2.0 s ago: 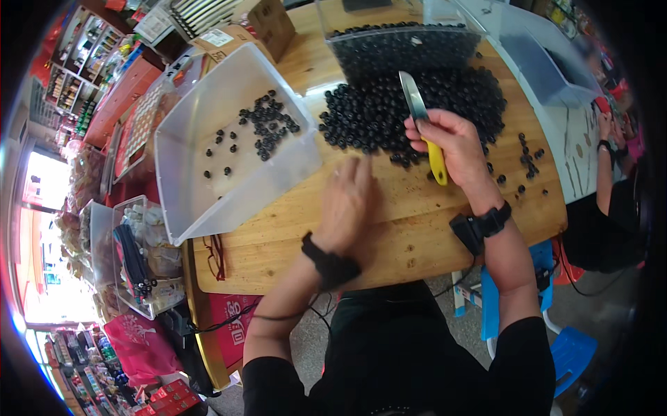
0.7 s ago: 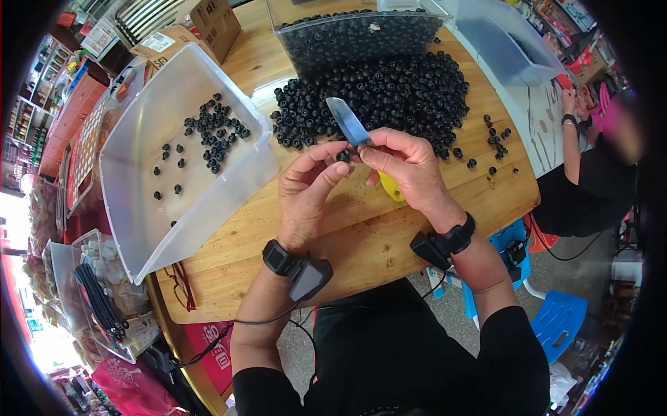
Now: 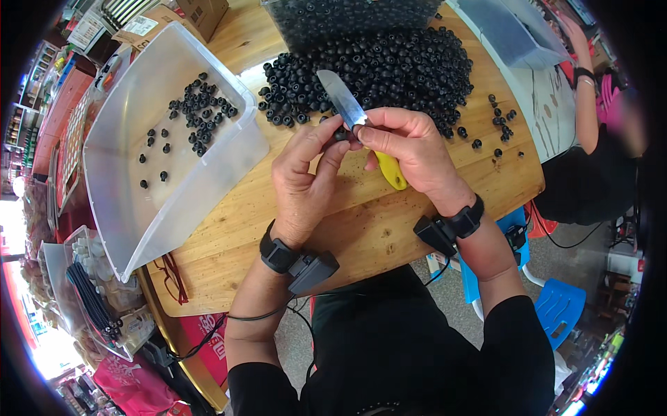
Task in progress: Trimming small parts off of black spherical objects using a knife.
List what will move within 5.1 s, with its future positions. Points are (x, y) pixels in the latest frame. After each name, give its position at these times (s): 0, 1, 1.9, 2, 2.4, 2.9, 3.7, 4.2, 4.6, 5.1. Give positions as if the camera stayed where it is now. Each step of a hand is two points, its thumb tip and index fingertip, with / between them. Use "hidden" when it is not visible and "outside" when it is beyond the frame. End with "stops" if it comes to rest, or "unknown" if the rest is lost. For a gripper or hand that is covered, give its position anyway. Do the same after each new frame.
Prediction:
yellow-handled knife: (364, 129) (368, 126) (359, 132) (358, 134) (365, 128) (362, 129) (377, 115) (435, 89) (435, 97) (383, 122)
small black sphere: (341, 135) (337, 139) (346, 144) (344, 146) (352, 149) (350, 151) (325, 152) hidden hidden hidden
left hand: (346, 149)/(341, 120) (338, 151)/(340, 124) (346, 150)/(348, 125) (347, 153)/(349, 131) (356, 162)/(356, 139) (354, 164)/(354, 143) (339, 168)/(329, 128) (223, 100)/(206, 74) (374, 139)/(367, 127) (327, 135)/(329, 116)
right hand: (365, 132)/(351, 125) (371, 137)/(360, 116) (362, 141)/(352, 121) (361, 142)/(351, 123) (371, 136)/(358, 121) (368, 138)/(357, 123) (374, 119)/(362, 103) (433, 84)/(422, 66) (436, 91)/(426, 78) (381, 125)/(370, 113)

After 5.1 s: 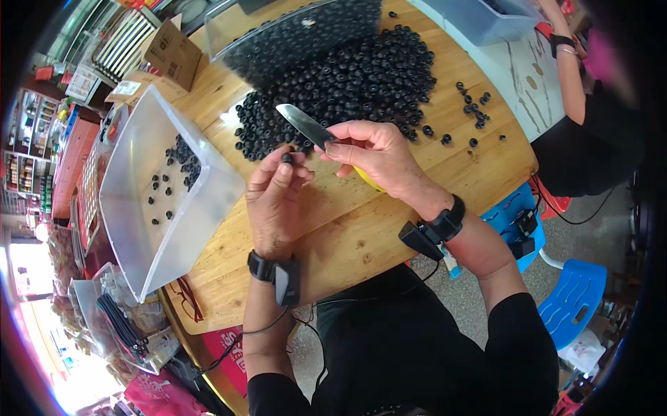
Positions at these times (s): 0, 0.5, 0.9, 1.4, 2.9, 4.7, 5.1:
yellow-handled knife: (331, 145) (307, 146) (310, 153) stops
small black sphere: (287, 159) (293, 162) (301, 164) (301, 164) (298, 164) (305, 167) (305, 165)
left hand: (286, 166)/(287, 148) (297, 171)/(285, 153) (307, 175)/(295, 155) (305, 174)/(296, 153) (303, 173)/(292, 154) (291, 170)/(299, 153) (297, 172)/(300, 154)
right hand: (329, 148)/(319, 139) (314, 156)/(301, 144) (312, 160)/(303, 148) stops

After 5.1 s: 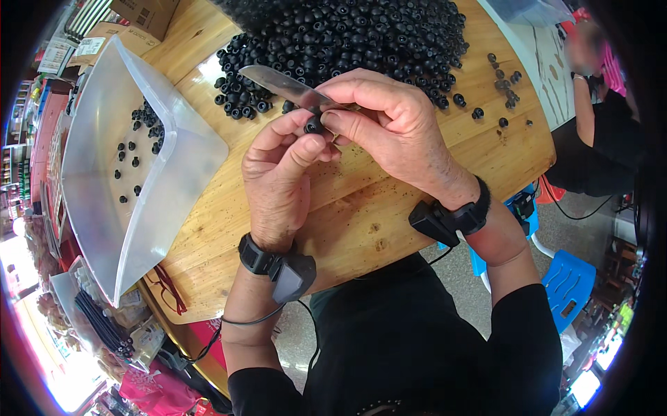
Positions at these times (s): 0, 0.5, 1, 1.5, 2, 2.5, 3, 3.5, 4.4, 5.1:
yellow-handled knife: (326, 105) (328, 108) (322, 110) (331, 102) (331, 102) (347, 84) (454, 86) (476, 118) (342, 124) (296, 103)
small black sphere: (314, 125) (314, 124) (312, 127) (307, 131) (300, 129) (293, 140) hidden hidden hidden hidden
small black sphere: hidden hidden hidden hidden hidden hidden (383, 118) (374, 118) (324, 133) (285, 121)
left hand: (303, 134)/(307, 110) (302, 133)/(311, 107) (304, 136)/(309, 114) (295, 137)/(313, 110) (281, 132)/(316, 112) (300, 152)/(291, 124) (122, 133)/(108, 113) (376, 124)/(370, 121) (322, 147)/(320, 121) (280, 133)/(283, 108)
right hand: (329, 116)/(319, 101) (336, 119)/(321, 100) (333, 122)/(319, 109) (337, 114)/(321, 99) (337, 114)/(322, 102) (344, 87)/(332, 68) (466, 58)/(443, 43) (490, 99)/(473, 79) (349, 140)/(330, 115) (304, 116)/(290, 98)

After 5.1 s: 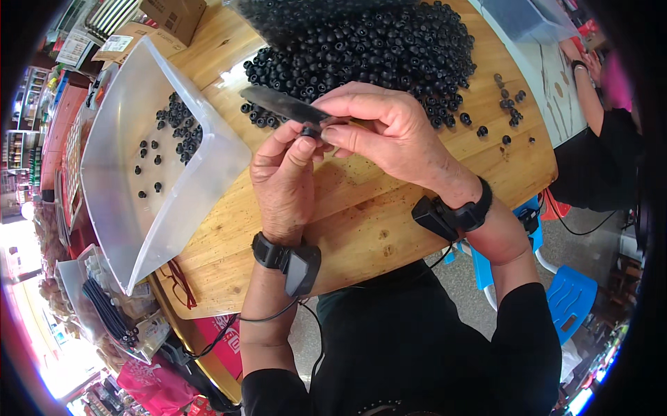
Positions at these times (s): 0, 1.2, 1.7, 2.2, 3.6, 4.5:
yellow-handled knife: (321, 118) (330, 118) (331, 111) (326, 123) (340, 107) (394, 70)
small black sphere: (310, 132) (314, 138) (308, 140) (315, 137) (323, 139) hidden
left hand: (304, 143)/(307, 121) (307, 148)/(313, 125) (298, 152)/(312, 121) (307, 146)/(312, 124) (314, 149)/(323, 127) (319, 139)/(316, 132)
right hand: (328, 129)/(317, 112) (332, 128)/(320, 116) (336, 124)/(323, 111) (333, 132)/(324, 115) (335, 111)/(321, 97) (392, 55)/(376, 43)

